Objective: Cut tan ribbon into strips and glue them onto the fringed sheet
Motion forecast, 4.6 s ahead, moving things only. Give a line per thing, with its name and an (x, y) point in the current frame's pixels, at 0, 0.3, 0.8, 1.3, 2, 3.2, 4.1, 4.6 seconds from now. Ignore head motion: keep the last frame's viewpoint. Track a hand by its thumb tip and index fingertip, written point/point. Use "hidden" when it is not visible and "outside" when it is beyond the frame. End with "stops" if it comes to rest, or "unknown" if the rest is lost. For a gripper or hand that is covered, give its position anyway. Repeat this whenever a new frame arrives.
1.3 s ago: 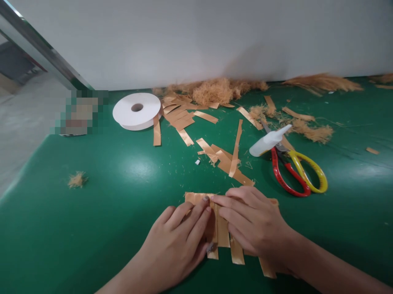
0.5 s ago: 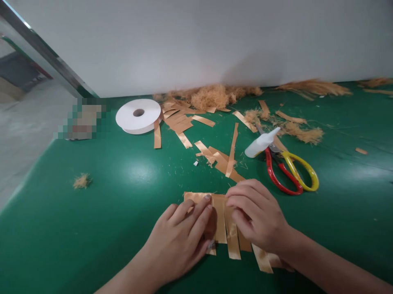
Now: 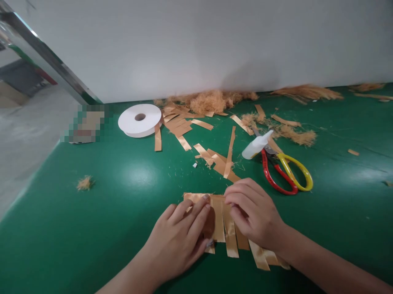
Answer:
tan ribbon strip: (233, 177) (233, 178) (233, 179) (233, 179) (241, 181) (217, 163) (224, 224) (218, 221)
left hand: (210, 235)/(210, 204) (208, 236)/(211, 207) (207, 235)/(210, 208) (208, 235)/(212, 209) (208, 237)/(212, 208) (207, 237)/(210, 212) (226, 286)/(237, 258) (207, 249)/(213, 227)
right hand: (236, 201)/(228, 207) (229, 194)/(222, 194) (219, 184)/(220, 188) (226, 177)/(225, 180) (233, 178)/(231, 181) (222, 160)/(227, 150) (217, 205)/(220, 208) (213, 195)/(211, 198)

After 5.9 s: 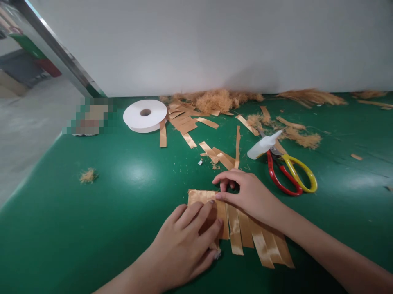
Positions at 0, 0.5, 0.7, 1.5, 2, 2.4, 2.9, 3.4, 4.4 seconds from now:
right hand: (215, 193)/(212, 186) (215, 193)/(213, 186) (229, 184)/(225, 175) (228, 209)/(221, 201) (227, 209)/(220, 199) (228, 210)/(220, 201) (227, 211)/(221, 203) (228, 209)/(220, 200) (227, 208)/(219, 199)

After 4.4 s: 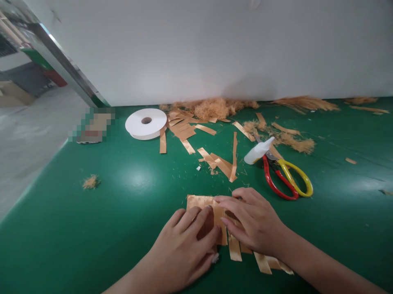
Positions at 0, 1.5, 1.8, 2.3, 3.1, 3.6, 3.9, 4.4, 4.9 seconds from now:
tan ribbon strip: (207, 158) (207, 158) (207, 158) (207, 158) (206, 159) (201, 138) (202, 141) (229, 158) (238, 180)
left hand: (215, 253)/(217, 230) (220, 252)/(214, 217) (219, 250)/(213, 217) (217, 248)/(212, 218) (217, 254)/(212, 223) (215, 252)/(213, 227) (192, 181)/(190, 162) (196, 145)/(198, 147) (199, 141)/(202, 135)
right hand: (225, 213)/(216, 204) (239, 214)/(231, 214) (240, 212)/(232, 211) (247, 204)/(237, 201) (202, 155)/(203, 154) (206, 131)/(205, 127) (204, 139)/(202, 130) (233, 150)/(234, 144) (249, 171)/(243, 174)

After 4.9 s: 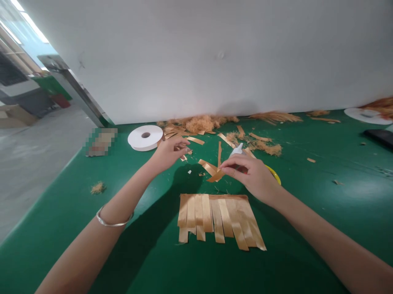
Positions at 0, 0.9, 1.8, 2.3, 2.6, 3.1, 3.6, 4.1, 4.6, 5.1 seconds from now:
tan ribbon strip: (216, 176) (213, 209) (215, 207) (213, 205) (214, 204) (213, 205) (212, 204) (214, 205) stops
left hand: (188, 149)/(191, 145) (210, 232)/(217, 231) (215, 244)/(226, 233) (217, 252)/(226, 223) (219, 258)/(226, 222) (221, 262)/(226, 226) (223, 269)/(226, 222) (219, 254)/(219, 219) (219, 253)/(219, 220) (214, 240)/(214, 225)
right hand: (222, 167)/(220, 171) (216, 197)/(216, 203) (215, 193)/(214, 197) (214, 192)/(211, 191) stops

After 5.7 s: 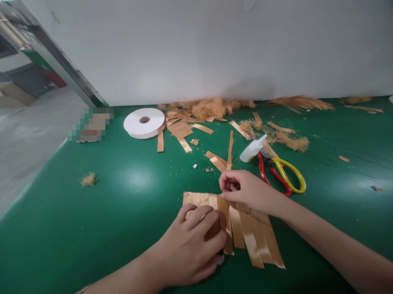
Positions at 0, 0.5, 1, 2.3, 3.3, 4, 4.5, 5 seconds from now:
left hand: (223, 255)/(223, 239) (223, 264)/(232, 235) (224, 264)/(231, 245) (222, 249)/(225, 221) (220, 247)/(224, 222) (220, 245)/(224, 220) stops
right hand: (223, 194)/(224, 192) (223, 196)/(227, 192) (224, 194)/(224, 191) (225, 195)/(222, 193) (233, 214)/(225, 212) (231, 215)/(224, 212) (235, 215)/(226, 212) (232, 215)/(226, 213)

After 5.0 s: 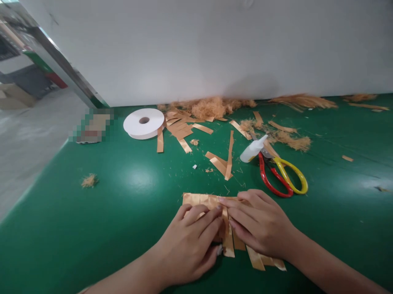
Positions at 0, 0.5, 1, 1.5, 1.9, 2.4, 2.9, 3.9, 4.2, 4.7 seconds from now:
left hand: (218, 245)/(224, 219) (217, 238)/(220, 209) (218, 237)/(217, 211) (220, 238)/(216, 212) (221, 238)/(217, 212) (221, 238)/(218, 210) (220, 237)/(220, 207) (219, 238)/(221, 213) (217, 236)/(222, 216) (198, 205)/(202, 202)
right hand: (232, 217)/(226, 215) (232, 217)/(224, 213) (231, 217)/(223, 210) (230, 216)/(222, 210) (230, 215)/(223, 210) (230, 217)/(224, 213) (234, 214)/(222, 208) (234, 216)/(226, 213) (235, 212)/(224, 207) (239, 197)/(233, 204)

